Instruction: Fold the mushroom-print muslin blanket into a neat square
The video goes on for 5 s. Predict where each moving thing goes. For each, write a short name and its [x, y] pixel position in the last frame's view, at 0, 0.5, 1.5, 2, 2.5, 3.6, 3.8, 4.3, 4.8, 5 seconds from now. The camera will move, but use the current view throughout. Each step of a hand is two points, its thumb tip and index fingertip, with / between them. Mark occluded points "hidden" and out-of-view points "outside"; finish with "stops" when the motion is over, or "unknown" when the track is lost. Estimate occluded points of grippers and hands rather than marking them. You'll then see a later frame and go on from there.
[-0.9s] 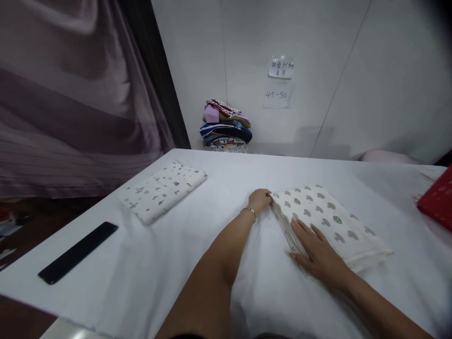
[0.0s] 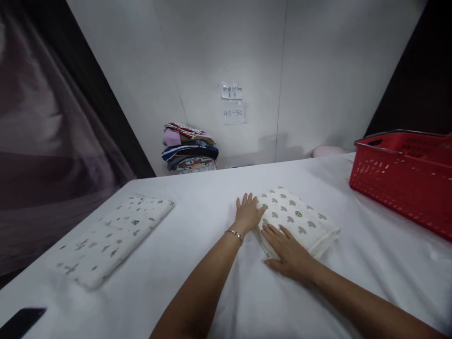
mushroom-print muslin blanket: [294, 219] [289, 222] [286, 217] [285, 218] [285, 219] [284, 219] [282, 219] [279, 218] [284, 220] [286, 223]
left hand: [265, 209]/[258, 200] [268, 215]/[268, 203] [308, 246]/[304, 247] [305, 246]/[307, 252] [306, 251]/[304, 252] [308, 249]/[312, 251] [306, 250]/[310, 253] [314, 254]/[311, 257] [293, 237]/[288, 224] [268, 226]/[251, 212]
right hand: [267, 261]/[260, 229] [286, 285]/[274, 252] [333, 228]/[322, 226] [338, 228]/[326, 226] [340, 233]/[327, 229] unknown

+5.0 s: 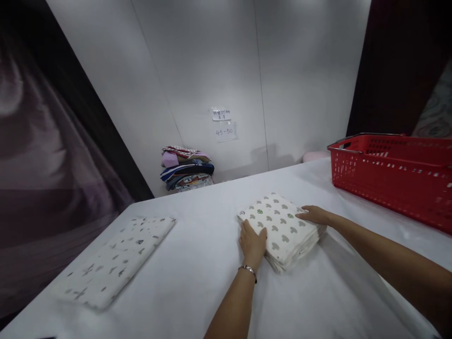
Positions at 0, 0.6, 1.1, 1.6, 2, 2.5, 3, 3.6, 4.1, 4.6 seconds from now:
mushroom-print muslin blanket: [280, 225] [270, 237] [269, 234] [268, 233] [267, 233] [268, 238] stops
left hand: [263, 230]/[248, 219] [243, 223]/[237, 211] [286, 252]/[282, 235] [306, 285]/[305, 256] [293, 275]/[299, 258] [300, 283]/[303, 258] [288, 287]/[284, 260] [242, 257]/[247, 256] [237, 262]/[244, 263] [237, 264]/[243, 266]
right hand: [297, 215]/[299, 212] [304, 255]/[300, 243] [297, 212]/[295, 206] [288, 212]/[285, 208] [293, 211]/[288, 211] [291, 215]/[285, 205] [283, 253]/[274, 240] [283, 272]/[282, 274] [286, 273]/[283, 276] [287, 277]/[283, 283]

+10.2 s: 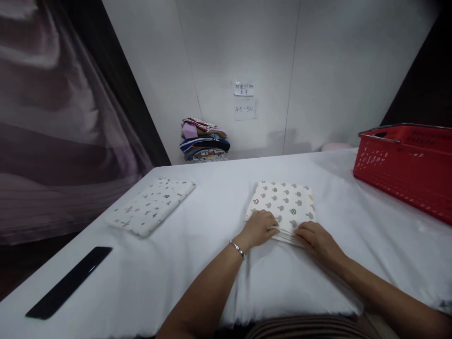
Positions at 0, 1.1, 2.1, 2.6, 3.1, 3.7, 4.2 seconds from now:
mushroom-print muslin blanket: [282, 208] [283, 207] [284, 206] [286, 210] [286, 211] [285, 211] [294, 203]
left hand: [279, 231]/[278, 228] [276, 229]/[277, 230] [271, 222]/[270, 225] [270, 221]/[268, 207] [270, 222]/[269, 208] [254, 206]/[249, 203] [278, 216]/[268, 208]
right hand: [297, 234]/[293, 236] [296, 237]/[293, 240] [277, 238]/[267, 224] [277, 204]/[274, 194] [275, 199]/[275, 191] [299, 205]/[310, 195] unknown

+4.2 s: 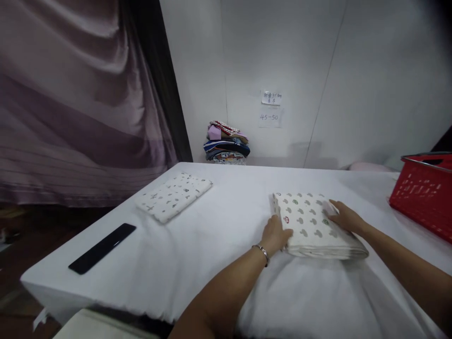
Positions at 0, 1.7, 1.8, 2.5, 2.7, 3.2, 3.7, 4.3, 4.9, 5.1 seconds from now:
left hand: [292, 232]/[282, 220] [291, 233]/[284, 228] [290, 233]/[283, 227] [296, 236]/[282, 221] [295, 238]/[283, 220] [309, 247]/[309, 239] [309, 245]/[309, 242] [308, 243]/[310, 244] [306, 253]/[312, 246] [304, 249]/[312, 246]

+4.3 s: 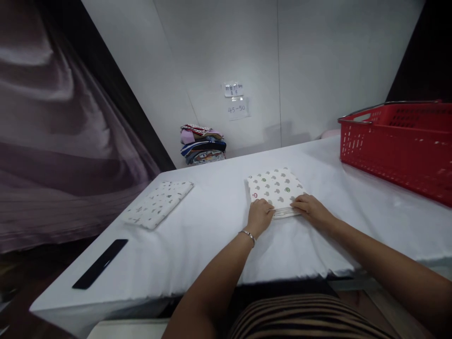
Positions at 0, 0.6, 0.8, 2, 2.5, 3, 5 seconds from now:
mushroom-print muslin blanket: [276, 190] [276, 192] [276, 191] [274, 193] [275, 193] [274, 195] [285, 193]
left hand: [273, 210]/[275, 210] [272, 218]/[276, 211] [270, 216]/[276, 211] [281, 230]/[276, 211] [289, 238]/[276, 212] [291, 239]/[276, 212] [287, 238]/[282, 217]
right hand: [295, 208]/[290, 208] [301, 211]/[290, 206] [304, 210]/[291, 205] [305, 218]/[291, 205] [253, 192]/[248, 185] [251, 186]/[251, 181] [300, 185]/[306, 174]

